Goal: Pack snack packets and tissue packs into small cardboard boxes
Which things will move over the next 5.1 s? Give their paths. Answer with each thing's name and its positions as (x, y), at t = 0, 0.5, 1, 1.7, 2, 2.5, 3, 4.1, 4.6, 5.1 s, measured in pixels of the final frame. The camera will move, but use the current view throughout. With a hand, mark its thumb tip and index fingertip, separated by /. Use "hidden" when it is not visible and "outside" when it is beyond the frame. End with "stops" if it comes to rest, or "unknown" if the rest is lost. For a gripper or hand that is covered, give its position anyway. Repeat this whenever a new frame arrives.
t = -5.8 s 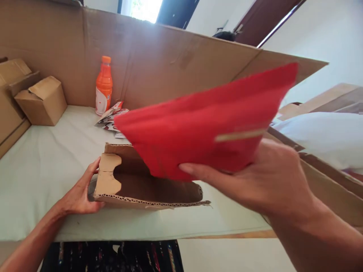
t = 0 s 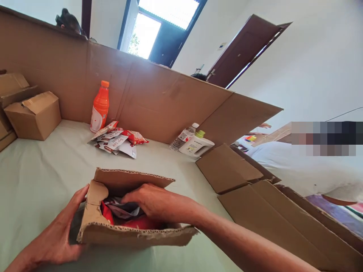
narrow brown cardboard box: (135, 212) (134, 213) (146, 217) (176, 229) (192, 238) (191, 228) (112, 210) hidden (4, 144) (4, 144)
cardboard box with torn flap: (284, 225) (284, 225) (284, 225) (284, 225) (284, 225) (284, 225) (284, 225) (284, 225) (235, 231) (168, 240)
white and maroon snack pouch: (128, 205) (139, 203) (139, 203) (139, 203) hidden hidden hidden hidden hidden hidden
left hand: (89, 233)/(89, 185) (90, 212)/(89, 179) unknown
right hand: (134, 207)/(123, 213) (142, 144)/(134, 145) (121, 150)/(116, 146) (231, 256)/(200, 218) (187, 231)/(182, 212) outside/(173, 216) (140, 204)/(134, 182) (125, 200)/(121, 189) unknown

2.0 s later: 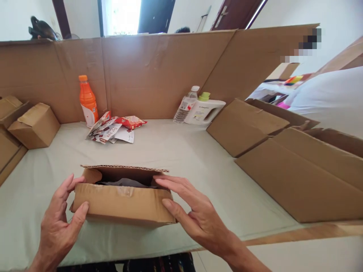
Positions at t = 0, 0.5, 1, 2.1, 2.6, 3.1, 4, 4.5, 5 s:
narrow brown cardboard box: (124, 198) (127, 193) (84, 190) hidden (4, 162) stops
cardboard box with torn flap: (303, 175) (303, 175) (303, 175) (303, 175) (199, 181) (109, 186) (106, 176) (103, 169) (105, 165)
red and beige Three Squirrels pouch: (99, 123) (99, 123) (99, 123) (99, 123) (99, 123) (99, 123) (96, 129) (161, 112) (185, 177)
left hand: (82, 202)/(70, 175) (88, 207)/(97, 185) (71, 222)/(70, 193) unknown
right hand: (165, 199)/(154, 183) (165, 232)/(148, 188) (131, 185)/(120, 167) (124, 185)/(119, 175) unknown

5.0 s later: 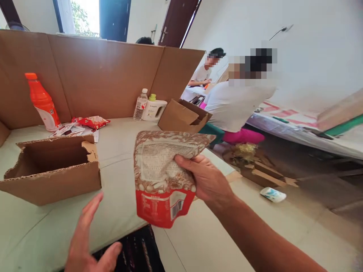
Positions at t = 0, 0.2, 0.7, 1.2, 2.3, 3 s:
cardboard box with torn flap: (56, 170) (56, 170) (56, 170) (56, 170) (56, 170) (64, 179)
red and beige Three Squirrels pouch: (128, 168) (142, 210) (135, 210) (137, 214) hidden hidden
left hand: (108, 240)/(99, 205) (126, 198)/(128, 187) (119, 185)/(120, 185) (120, 190)/(114, 179) (21, 201)/(23, 177) (19, 208)/(33, 206)

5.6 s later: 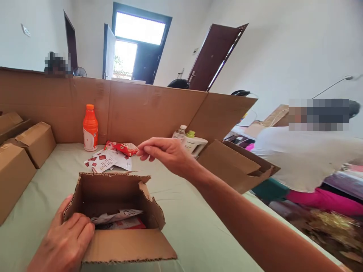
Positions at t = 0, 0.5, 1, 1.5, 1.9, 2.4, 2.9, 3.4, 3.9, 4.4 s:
cardboard box with torn flap: (118, 218) (119, 219) (120, 220) (121, 226) (122, 227) (121, 224) (119, 221) (118, 218) (115, 217) (123, 215)
white Super Meal pouch: (100, 162) (99, 161) (125, 109) (114, 210) stops
white Super Meal pouch: (121, 161) (121, 161) (121, 161) (121, 161) (121, 161) (117, 158) (168, 113) (104, 210) (118, 201) (118, 201)
right hand: (142, 149)/(134, 154) (111, 165)/(106, 162) (147, 119)/(144, 123) (141, 200)/(131, 204) (135, 190)/(130, 198) (123, 169)/(119, 158) (161, 142)/(153, 139) (121, 207)/(117, 212) (165, 215)/(153, 199) (149, 186)/(144, 179)

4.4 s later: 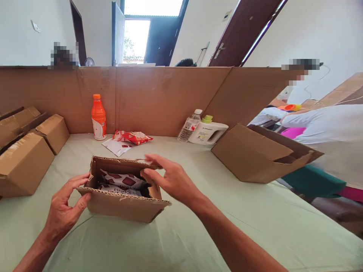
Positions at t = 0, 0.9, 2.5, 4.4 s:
cardboard box with torn flap: (124, 190) (124, 186) (111, 199) hidden
open brown cardboard box: (261, 153) (261, 153) (261, 153) (228, 153)
left hand: (87, 193)/(90, 183) (98, 177)/(101, 165) (90, 245)/(87, 220) (140, 200)/(145, 183)
right hand: (148, 167)/(145, 161) (154, 189)/(142, 181) (145, 193)/(131, 180) (235, 150)/(231, 148)

